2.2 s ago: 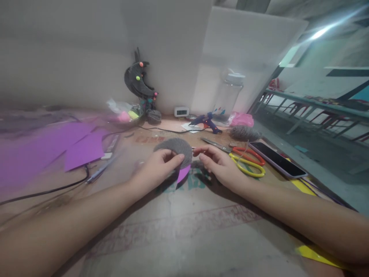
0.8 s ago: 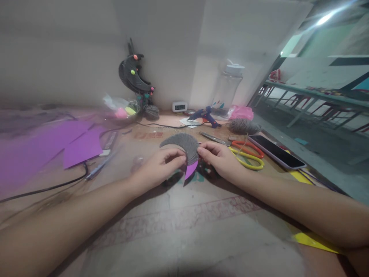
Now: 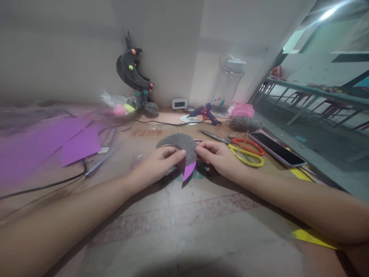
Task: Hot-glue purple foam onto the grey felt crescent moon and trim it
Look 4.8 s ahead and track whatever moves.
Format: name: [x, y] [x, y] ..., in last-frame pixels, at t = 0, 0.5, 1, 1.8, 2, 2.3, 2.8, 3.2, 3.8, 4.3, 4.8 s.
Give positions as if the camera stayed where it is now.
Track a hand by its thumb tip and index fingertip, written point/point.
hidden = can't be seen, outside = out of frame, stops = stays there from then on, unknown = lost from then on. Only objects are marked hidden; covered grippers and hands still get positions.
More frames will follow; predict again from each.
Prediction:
grey crescent moon with purple tip: [187, 146] [188, 146] [181, 148] stops
small pink thread snips: [198, 142] [198, 142] [198, 142] [208, 122] [196, 131] [192, 151] [189, 164] stops
left hand: [188, 152]/[181, 167] [188, 153]/[185, 165] [178, 150]/[176, 161] [182, 149]/[178, 164] [181, 148]/[178, 163] [180, 148]/[177, 164] [182, 148]/[177, 164] [183, 149]/[178, 166] [183, 149]/[180, 166] stops
right hand: [194, 149]/[200, 160] [194, 148]/[199, 159] [205, 136]/[202, 132] [213, 128]/[211, 134] [206, 135]/[200, 139] [204, 157]/[193, 146] [197, 166]/[194, 160] [197, 165]/[195, 163] stops

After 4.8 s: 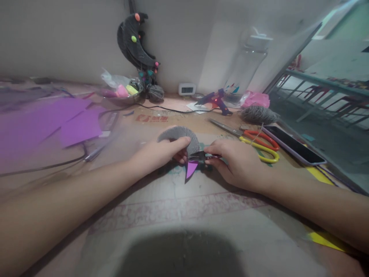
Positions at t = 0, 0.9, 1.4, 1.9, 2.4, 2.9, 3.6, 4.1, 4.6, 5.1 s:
left hand: [193, 139]/[189, 157] [192, 140]/[187, 150] [193, 141]/[188, 149] [192, 139]/[187, 159] [192, 140]/[188, 155] [191, 140]/[188, 156] [191, 138]/[187, 153] [193, 139]/[190, 153] [191, 138]/[187, 152] [191, 138]/[188, 156]

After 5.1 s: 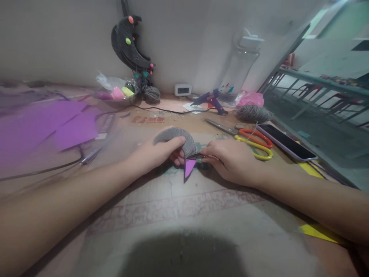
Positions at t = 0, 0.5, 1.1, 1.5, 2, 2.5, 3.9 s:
small pink thread snips: [199, 156] [200, 156] [199, 158] [199, 158] [208, 127] [206, 133] [206, 133]
left hand: [187, 138]/[184, 155] [187, 139]/[184, 153] [187, 140]/[184, 150] [189, 140]/[185, 150] [191, 137]/[185, 148] [188, 132]/[187, 134] [193, 140]/[186, 150]
right hand: [204, 156]/[201, 156] [204, 157]/[200, 155] [205, 157]/[200, 158] [204, 158]/[201, 160] [211, 135]/[205, 124] [199, 146]/[196, 150] [199, 139]/[200, 152]

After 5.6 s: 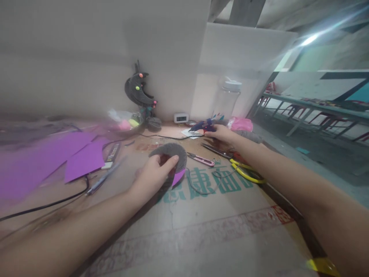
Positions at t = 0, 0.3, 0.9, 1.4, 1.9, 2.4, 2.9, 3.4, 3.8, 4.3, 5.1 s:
blue hot glue gun: [204, 125] [207, 123] [223, 158] [219, 168] [218, 168] [219, 168] [218, 166] [220, 128] [205, 122] [203, 125] [203, 125]
right hand: [205, 135]/[207, 130] [206, 131]/[208, 132] [214, 165]/[216, 166] [208, 176]/[217, 175] [208, 176]/[217, 176] [209, 176]/[217, 176] [208, 173]/[216, 173] [213, 135]/[215, 130] [202, 126]/[205, 126] unknown

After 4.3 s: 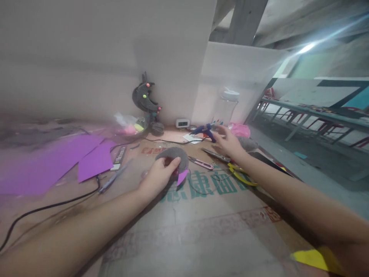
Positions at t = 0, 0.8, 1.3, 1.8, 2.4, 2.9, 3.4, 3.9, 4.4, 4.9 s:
grey crescent moon with purple tip: [180, 157] [181, 159] [181, 159] [186, 164] [184, 162] [182, 162] [183, 163] [185, 165] [182, 162] [179, 159]
small pink thread snips: [202, 163] [202, 163] [202, 163] [198, 162] [195, 161] [199, 178] [198, 178] [199, 178] [199, 176] [210, 158]
left hand: [182, 158]/[178, 169] [182, 159]/[177, 171] [183, 160]/[179, 171] [188, 166]/[186, 171] [183, 163]/[180, 172] [183, 163]/[179, 175] [184, 165]/[182, 172] [187, 167]/[182, 176] [185, 164]/[179, 175] [180, 159]/[179, 169]

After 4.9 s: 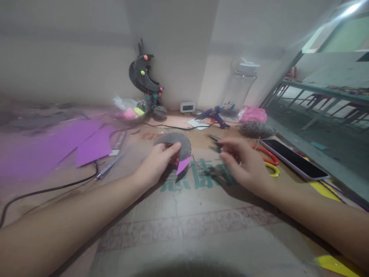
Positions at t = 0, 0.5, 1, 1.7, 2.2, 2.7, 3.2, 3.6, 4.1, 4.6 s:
grey crescent moon with purple tip: [182, 144] [186, 145] [189, 146] [192, 148] [188, 146] [185, 143] [189, 146] [195, 149] [192, 157] [184, 138]
small pink thread snips: [220, 143] [213, 140] stops
left hand: [184, 144]/[182, 155] [188, 145]/[182, 157] [189, 147]/[190, 150] [190, 151]/[192, 152] [189, 146]/[191, 150] [185, 143]/[183, 154] [190, 147]/[185, 158] [194, 154]/[187, 160] [192, 155]/[189, 165] [184, 145]/[180, 149]
right hand: [222, 152]/[217, 144] [209, 144]/[206, 137] [194, 167]/[190, 166] [195, 168]/[196, 166] [195, 174]/[190, 166] [225, 137]/[223, 135] [208, 152]/[207, 159] [199, 162]/[200, 167] [203, 163]/[199, 163] [202, 166]/[203, 167]

